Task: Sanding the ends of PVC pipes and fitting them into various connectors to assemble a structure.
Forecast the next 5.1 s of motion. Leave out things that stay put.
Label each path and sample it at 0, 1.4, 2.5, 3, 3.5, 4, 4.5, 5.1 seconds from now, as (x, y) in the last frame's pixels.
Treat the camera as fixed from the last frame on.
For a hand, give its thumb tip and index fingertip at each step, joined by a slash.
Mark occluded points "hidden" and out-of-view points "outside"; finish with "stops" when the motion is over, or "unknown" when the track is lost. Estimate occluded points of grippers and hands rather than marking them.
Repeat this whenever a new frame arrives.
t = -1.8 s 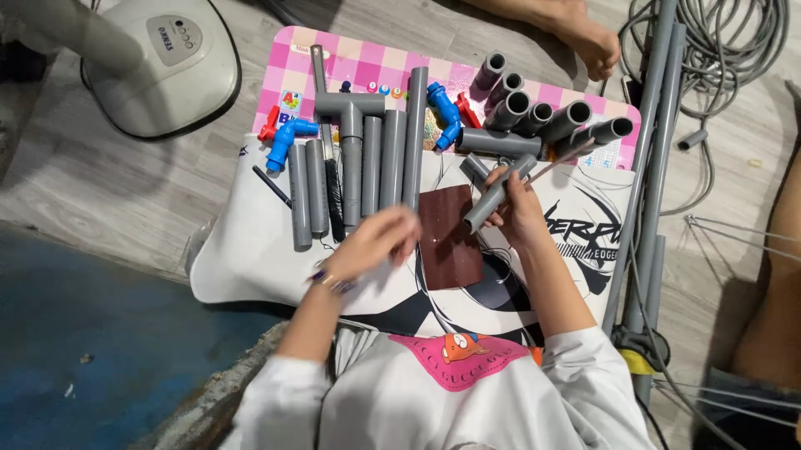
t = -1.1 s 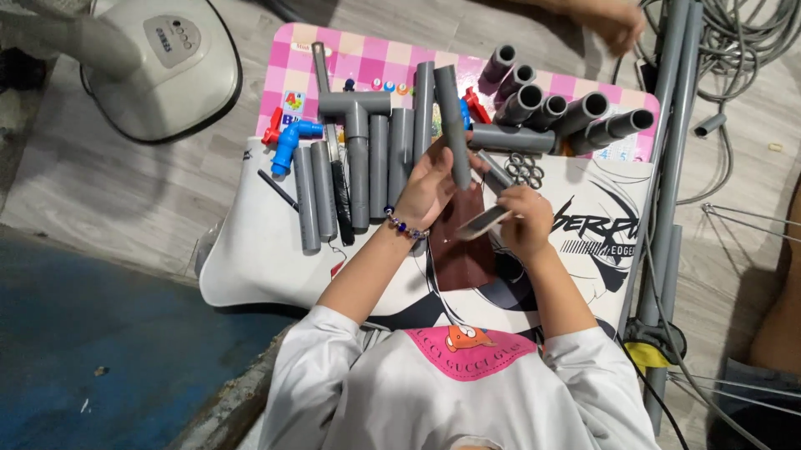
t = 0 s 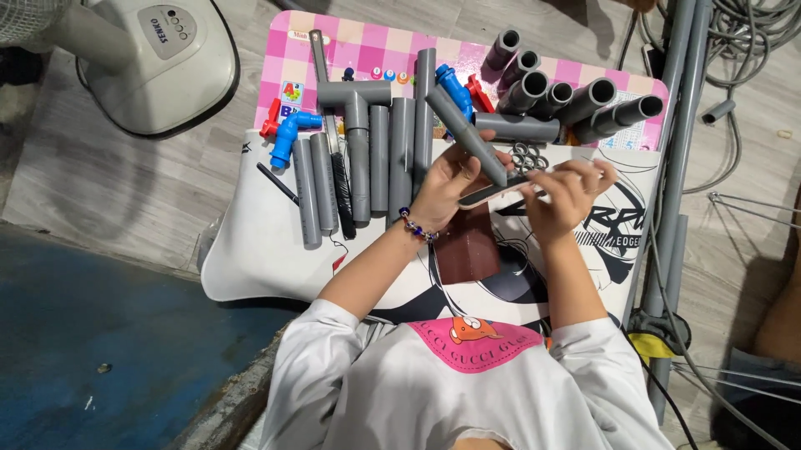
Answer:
short grey PVC pipe with coupling: (467, 135) (470, 140) hidden hidden (386, 154) (452, 155) (450, 166) (473, 178)
flat black sanding file: (511, 185) (516, 187) hidden hidden hidden (485, 201) (521, 178) (532, 167)
left hand: (477, 156)/(489, 133) (489, 163)/(498, 137) outside/(297, 382) (249, 449)/outside (426, 166)/(438, 147) (470, 153)/(479, 166) (462, 183)/(471, 198) (487, 184)/(503, 199)

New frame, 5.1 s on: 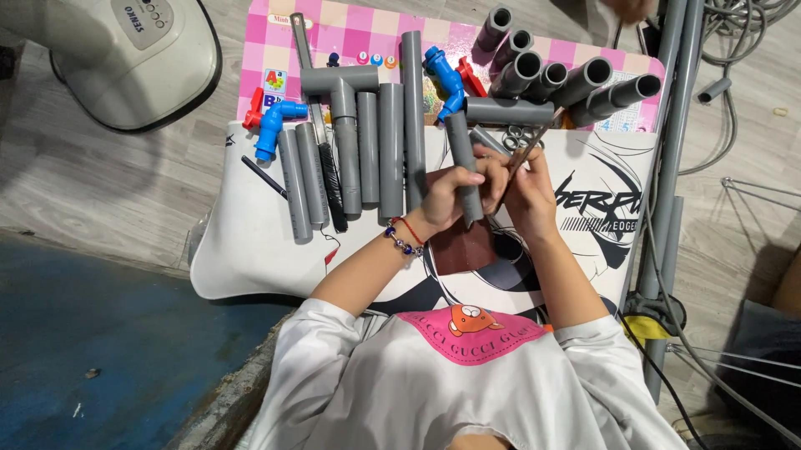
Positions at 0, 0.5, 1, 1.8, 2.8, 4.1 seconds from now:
short grey PVC pipe with coupling: (464, 167) (449, 152) (445, 151) (453, 146) (459, 148) (462, 151)
flat black sanding file: (526, 155) (483, 191) (500, 188) (476, 201) (491, 192) (472, 209)
left hand: (479, 174)/(496, 188) (459, 142)/(474, 153) (461, 145)/(463, 161) (474, 137)/(458, 167) (482, 143)/(467, 174) (479, 145)/(467, 175)
right hand: (526, 169)/(519, 163) (492, 177)/(491, 178) (509, 167)/(508, 174) (489, 190)/(487, 197) (500, 183)/(494, 189) (483, 199)/(480, 199)

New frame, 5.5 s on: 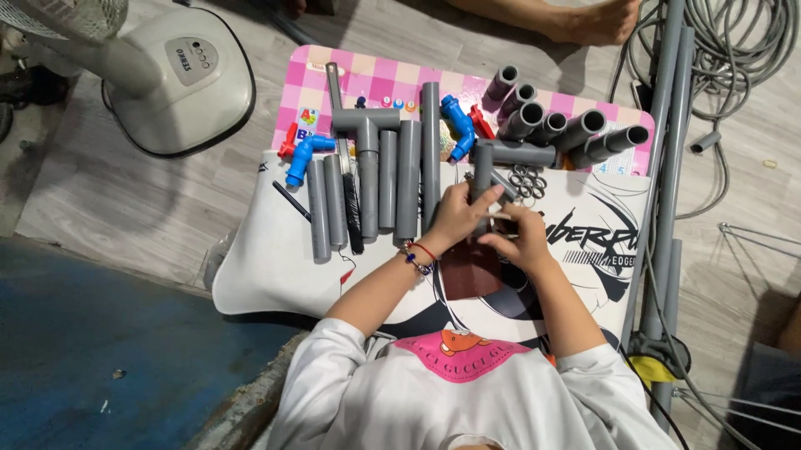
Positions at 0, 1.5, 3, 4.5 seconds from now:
short grey PVC pipe with coupling: (482, 186) (469, 175) (444, 172) (476, 182)
flat black sanding file: (501, 219) (473, 233) (513, 243) (516, 223)
left hand: (501, 190)/(482, 215) (488, 171)/(478, 197) (485, 194)/(478, 205) (504, 224)/(496, 193)
right hand: (479, 241)/(506, 233) (474, 227)/(476, 225) (503, 237)/(513, 230) (522, 218)/(528, 207)

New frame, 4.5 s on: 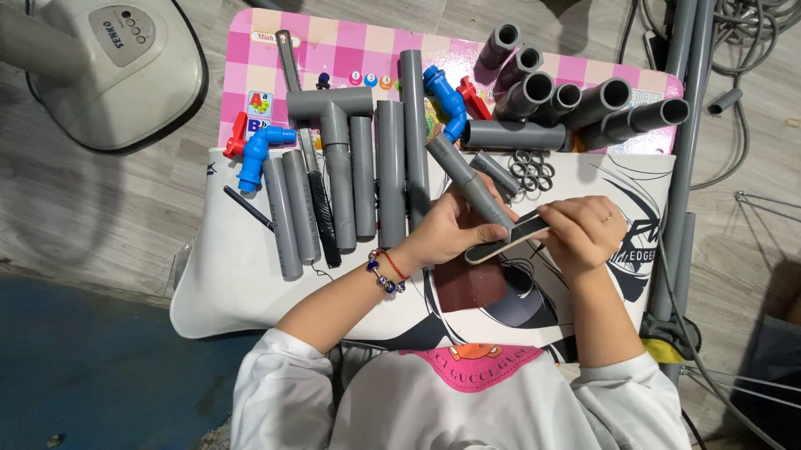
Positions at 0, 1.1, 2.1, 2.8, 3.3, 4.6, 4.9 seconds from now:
short grey PVC pipe with coupling: (471, 185) (483, 172) (498, 182) (466, 165) (485, 183) (499, 175) (499, 170)
flat black sanding file: (519, 234) (518, 231) (533, 231) (516, 247) (525, 242) (516, 251) (526, 244)
left hand: (505, 235)/(495, 197) (502, 218)/(497, 179) (509, 230)/(509, 190) (497, 201)/(501, 177) (510, 222)/(515, 194) (515, 222)/(508, 198) (512, 214)/(510, 185)
right hand: (527, 229)/(533, 212) (535, 230)/(538, 210) (545, 207)/(554, 210) (525, 238)/(529, 224) (542, 229)/(548, 217) (502, 228)/(519, 228) (513, 223)/(530, 218)

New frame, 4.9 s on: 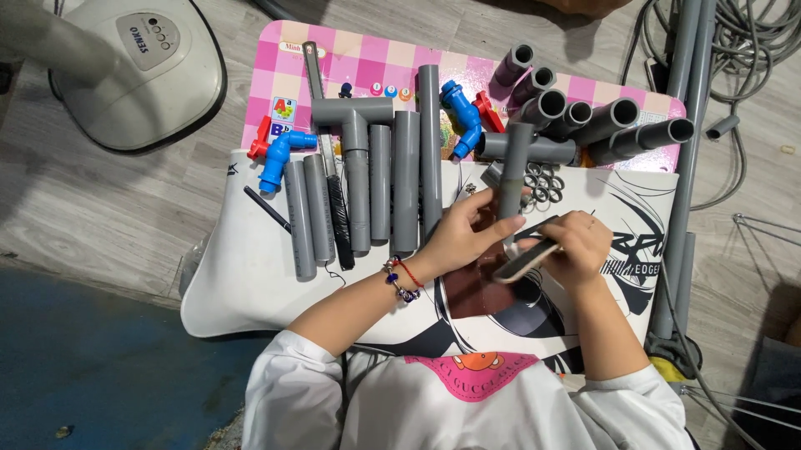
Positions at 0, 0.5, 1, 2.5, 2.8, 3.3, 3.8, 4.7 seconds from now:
short grey PVC pipe with coupling: (512, 181) (539, 217) (537, 202) (530, 202) (526, 200) stops
flat black sanding file: (536, 254) (601, 218) (599, 212) (587, 212) (589, 213) (589, 200) (590, 195) (589, 190)
left hand: (523, 224)/(522, 196) (515, 234)/(526, 220) (487, 191)/(525, 177) (472, 181)/(512, 173) (470, 175)/(509, 176) (468, 198)/(509, 178) (461, 218)/(506, 193) (463, 215)/(503, 193)
right hand: (524, 233)/(540, 229) (579, 215)/(584, 192) (584, 204)/(578, 196) (562, 204)/(558, 199) (561, 203)/(560, 197) (560, 191)/(560, 187) stops

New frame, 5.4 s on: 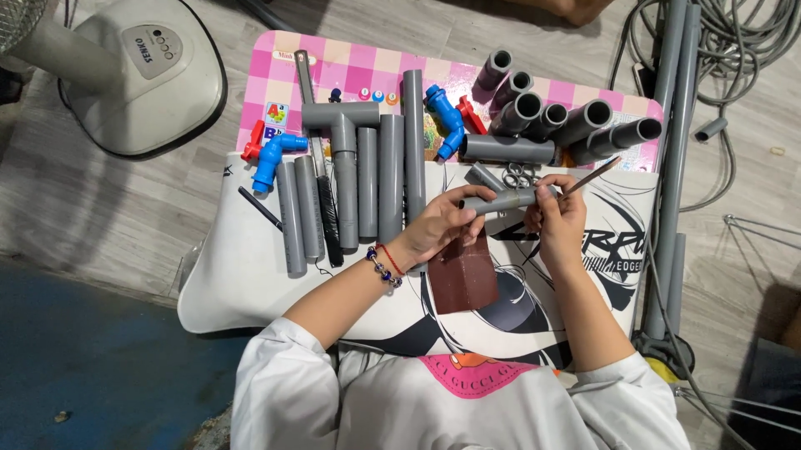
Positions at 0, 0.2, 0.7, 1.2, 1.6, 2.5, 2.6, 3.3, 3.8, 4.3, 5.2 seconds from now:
short grey PVC pipe with coupling: (508, 200) (508, 200) (511, 206) (517, 215) stops
left hand: (471, 213)/(490, 196) (473, 215)/(490, 196) (475, 225)/(492, 206) (490, 254)/(497, 233) (495, 263)/(507, 242) (476, 249)/(494, 237) (471, 248)/(491, 236) (478, 249)/(497, 236) (490, 261)/(505, 238) (492, 260)/(499, 240) (497, 257)/(498, 238)

